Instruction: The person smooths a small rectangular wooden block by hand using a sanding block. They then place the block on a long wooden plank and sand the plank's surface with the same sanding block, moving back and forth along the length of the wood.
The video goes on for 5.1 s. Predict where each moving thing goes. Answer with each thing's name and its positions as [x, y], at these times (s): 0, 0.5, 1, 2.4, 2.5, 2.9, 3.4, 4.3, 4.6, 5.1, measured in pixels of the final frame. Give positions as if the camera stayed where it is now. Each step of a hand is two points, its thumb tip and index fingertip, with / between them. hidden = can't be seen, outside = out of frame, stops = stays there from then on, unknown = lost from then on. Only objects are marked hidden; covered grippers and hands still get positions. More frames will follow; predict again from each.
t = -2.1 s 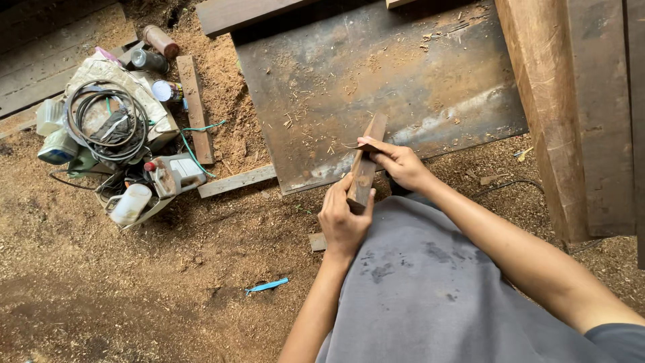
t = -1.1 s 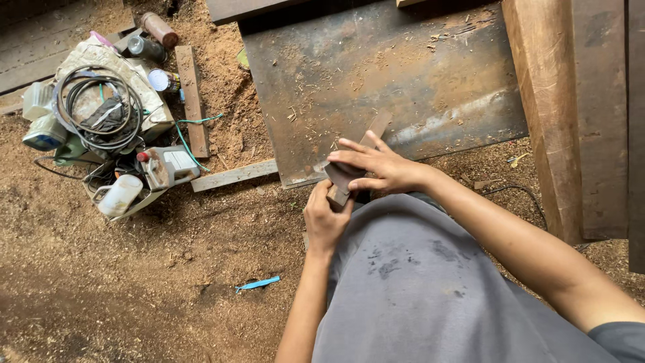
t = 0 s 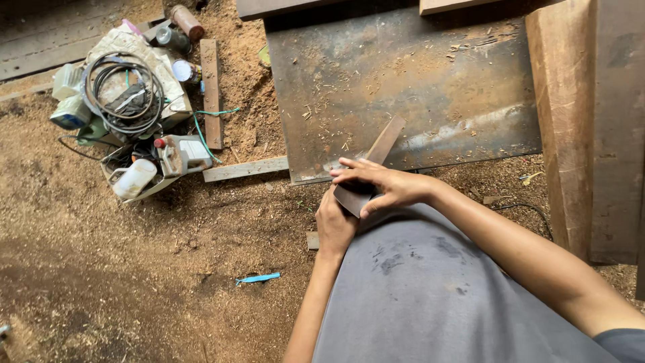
dark brown sandpaper piece: [354, 197] [375, 175] [366, 182] [363, 168] [370, 158] [354, 181] [363, 178] [362, 173] [369, 164] [362, 183]
left hand: [364, 201]/[346, 184] [369, 201]/[349, 185] [365, 199]/[349, 180] [362, 194]/[343, 177] [360, 195]/[342, 177] [357, 202]/[342, 187] [364, 202]/[346, 184] [370, 200]/[351, 181] [378, 194]/[359, 174] [380, 189]/[364, 178]
right hand: [367, 216]/[340, 178] [377, 198]/[356, 161] [375, 200]/[354, 161] [371, 187]/[346, 155] [376, 178]/[353, 144] [366, 198]/[337, 166] [373, 201]/[342, 169] [362, 192]/[348, 155] [370, 177]/[353, 150] [372, 188]/[351, 163]

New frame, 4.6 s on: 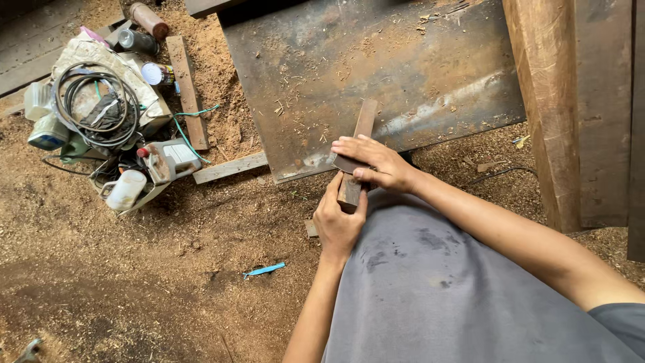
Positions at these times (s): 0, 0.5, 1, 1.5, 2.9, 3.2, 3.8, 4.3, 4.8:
small rectangular wooden block: [358, 157] [359, 151] [361, 153] [359, 155] [352, 165] [358, 159] [369, 134] [372, 142] [368, 135]
dark brown sandpaper piece: [351, 162] [345, 183] [355, 138] [352, 139] [355, 148] [342, 173] [368, 153] [367, 125] [354, 169]
left hand: [363, 192]/[341, 174] [365, 187]/[348, 176] [367, 184]/[344, 167] [366, 181]/[342, 165] [353, 203]/[332, 181] [358, 198]/[338, 178] [376, 165]/[352, 149] [382, 173]/[357, 160] [378, 165]/[358, 156]
right hand: [353, 177]/[333, 149] [356, 189]/[333, 163] [354, 162]/[336, 144] [355, 147]/[345, 131] [355, 156]/[350, 149] [353, 180]/[346, 173] [386, 166]/[373, 160] [366, 127]/[364, 126] [382, 176]/[370, 171]

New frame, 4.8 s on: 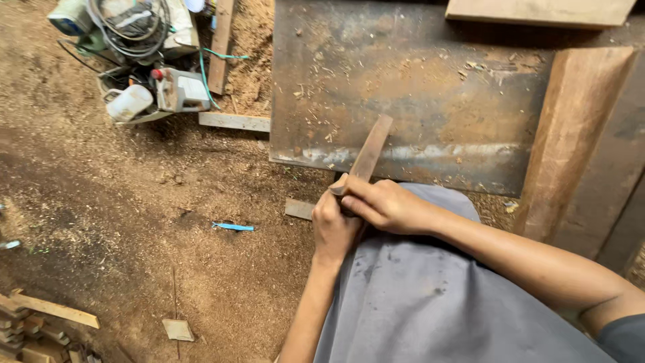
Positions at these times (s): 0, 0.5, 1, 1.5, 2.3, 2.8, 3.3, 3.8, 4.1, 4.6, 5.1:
dark brown sandpaper piece: [339, 188] [378, 136] [341, 190] [365, 158] [358, 169] [355, 176] [358, 180] [360, 174] [359, 171] [366, 154] [357, 167]
left hand: [361, 195]/[348, 178] [376, 197]/[354, 178] [372, 203]/[362, 191] [371, 204]/[350, 188] [369, 201]/[349, 186] [372, 200]/[354, 194] [371, 198]/[353, 179] [373, 198]/[356, 184] [373, 194]/[357, 187] [374, 190]/[353, 175] [371, 192]/[354, 180]
right hand: [360, 206]/[352, 196] [376, 146]/[372, 142] [362, 209]/[355, 205] [367, 168]/[363, 165] [368, 181]/[366, 180] [370, 190]/[363, 186] [380, 197]/[372, 193] [380, 190]/[371, 188] [373, 187]/[367, 182] [370, 168]/[366, 162] [369, 183]/[365, 180]

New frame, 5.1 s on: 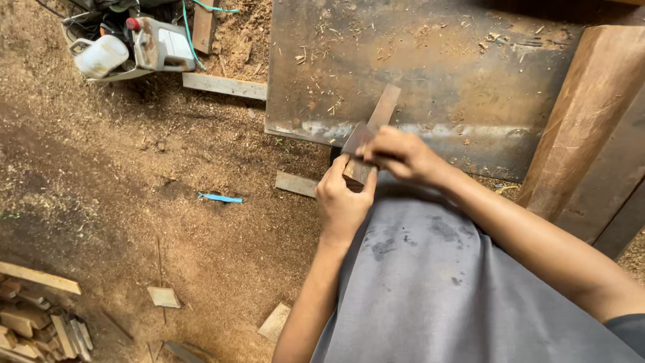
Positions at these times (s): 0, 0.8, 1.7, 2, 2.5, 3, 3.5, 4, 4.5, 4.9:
small rectangular wooden block: [371, 137] [369, 141] [372, 143] [370, 143] [392, 125] [393, 134] [404, 145] [392, 138] [387, 145] [382, 151]
dark brown sandpaper piece: [359, 141] [351, 144] [371, 131] [399, 89] [451, 98] [421, 144] [469, 164] [402, 189] [386, 173] [377, 163]
left hand: [375, 169]/[356, 155] [367, 176]/[353, 169] [374, 181]/[367, 178] [363, 188]/[339, 157] [351, 186]/[339, 152] [396, 142]/[394, 123] [415, 156]/[413, 125] [422, 176]/[432, 138] [403, 175]/[395, 125] [391, 146]/[403, 123]
right hand: [371, 159]/[367, 155] [369, 159]/[366, 152] [372, 137]/[372, 133] [398, 93]/[406, 92] [478, 70]/[457, 66] [413, 161]/[431, 159] [515, 171]/[486, 150] [378, 235]/[363, 198] [363, 193]/[367, 123] [360, 190]/[357, 132]

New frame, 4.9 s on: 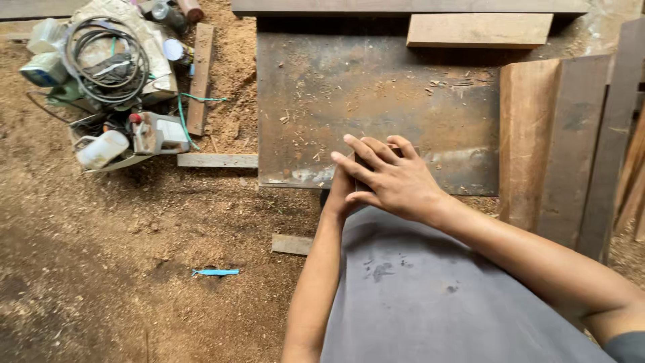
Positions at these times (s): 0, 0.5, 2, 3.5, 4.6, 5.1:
small rectangular wooden block: [366, 166] [362, 172] [341, 176] [351, 170] stops
dark brown sandpaper piece: [363, 173] [372, 195] [333, 173] [345, 163] [343, 146] [346, 150]
left hand: [371, 159]/[378, 144] [363, 182]/[359, 156] [344, 202]/[324, 187] [356, 181]/[338, 169] [352, 179]/[338, 168] [353, 172]/[339, 162]
right hand: [354, 200]/[342, 150] [375, 154]/[342, 137] [337, 151]/[318, 167] [355, 159]/[345, 165] [350, 142]/[349, 147] [364, 148]/[361, 152]

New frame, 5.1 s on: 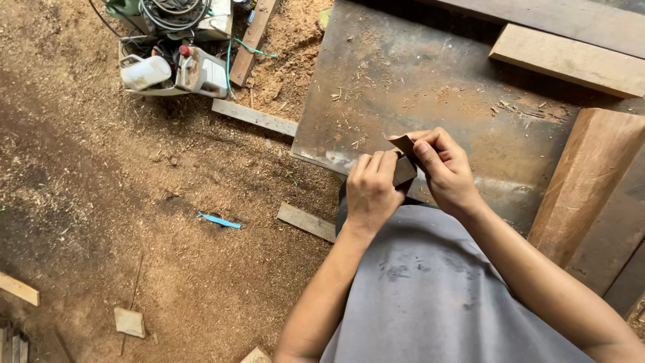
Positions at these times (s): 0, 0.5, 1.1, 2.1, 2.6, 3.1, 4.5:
small rectangular wooden block: [402, 169] [389, 168] [368, 170] [362, 163] [357, 150] [359, 152] hidden
dark brown sandpaper piece: [404, 146] [391, 145] [382, 143] [365, 151] [335, 149] [328, 138] [403, 186]
left hand: [404, 170]/[395, 156] [400, 167]/[381, 156] [374, 183]/[351, 166] [354, 176]/[348, 156] [340, 163]/[329, 145] [350, 166]/[339, 151] [404, 192]/[407, 166]
right hand: [424, 150]/[419, 153] [413, 150]/[406, 155] [386, 138]/[381, 141] [375, 158]/[372, 162] [351, 167]/[349, 165] [342, 155]/[342, 153] [390, 212]/[406, 156]

